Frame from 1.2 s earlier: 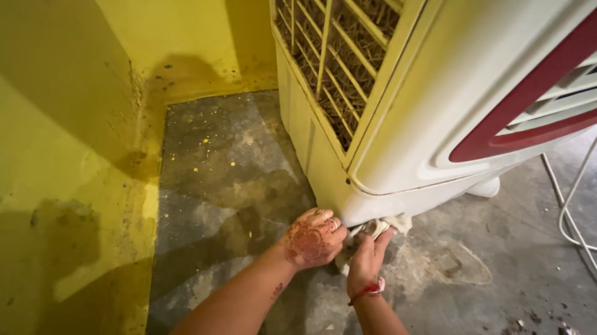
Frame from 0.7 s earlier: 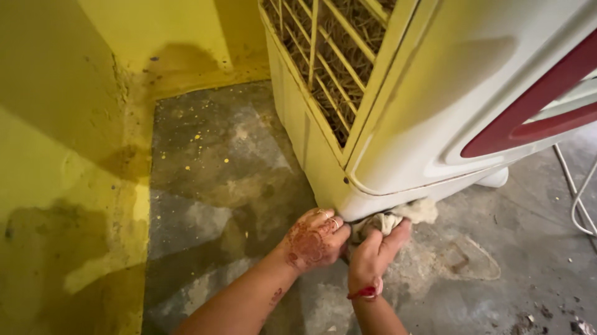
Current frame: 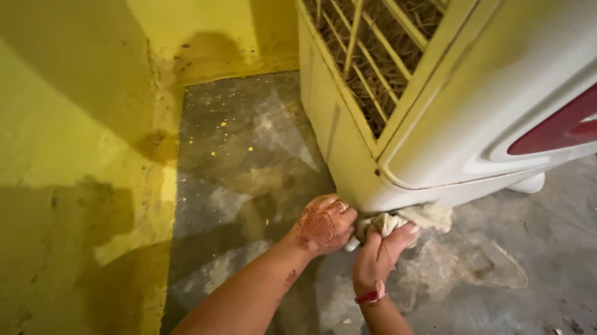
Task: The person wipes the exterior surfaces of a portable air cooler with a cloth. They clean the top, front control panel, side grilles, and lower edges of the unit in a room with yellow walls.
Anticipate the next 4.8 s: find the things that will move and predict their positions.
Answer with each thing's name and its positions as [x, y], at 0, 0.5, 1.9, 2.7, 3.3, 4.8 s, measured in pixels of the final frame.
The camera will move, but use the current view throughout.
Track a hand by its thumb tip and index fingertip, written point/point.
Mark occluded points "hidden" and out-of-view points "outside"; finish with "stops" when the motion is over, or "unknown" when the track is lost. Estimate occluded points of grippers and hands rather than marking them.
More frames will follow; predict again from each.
off-white cleaning cloth: [399, 221] [398, 211] [363, 241] [352, 240] [326, 233] [333, 248]
left hand: [350, 227]/[345, 223] [333, 209]/[333, 200] [325, 208]/[332, 199] [335, 207]/[337, 199] [332, 219]/[314, 197] [303, 174]/[291, 162]
right hand: [376, 231]/[411, 214] [357, 238]/[369, 210] [359, 263]/[353, 237] [359, 260]/[366, 236] [361, 231]/[349, 221] [369, 183]/[349, 182]

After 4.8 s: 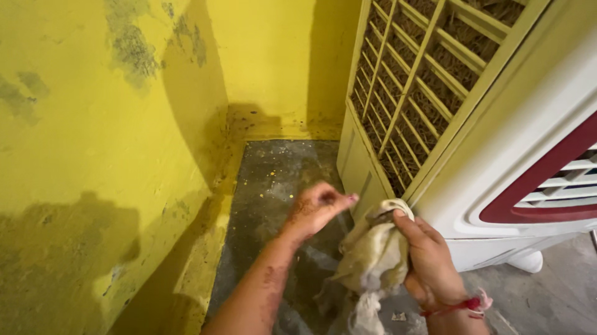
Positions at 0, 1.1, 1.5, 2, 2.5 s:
off-white cleaning cloth: [371, 261] [314, 222] [331, 230] [364, 236] [332, 235]
left hand: [351, 208]/[340, 202] [314, 184]/[318, 181] [325, 187]/[340, 200] [301, 190]/[316, 195] [331, 206]/[334, 204]
right hand: [400, 213]/[386, 213] [367, 271]/[371, 271] [370, 226]/[379, 223] [409, 200]/[379, 202] [397, 243]/[398, 237]

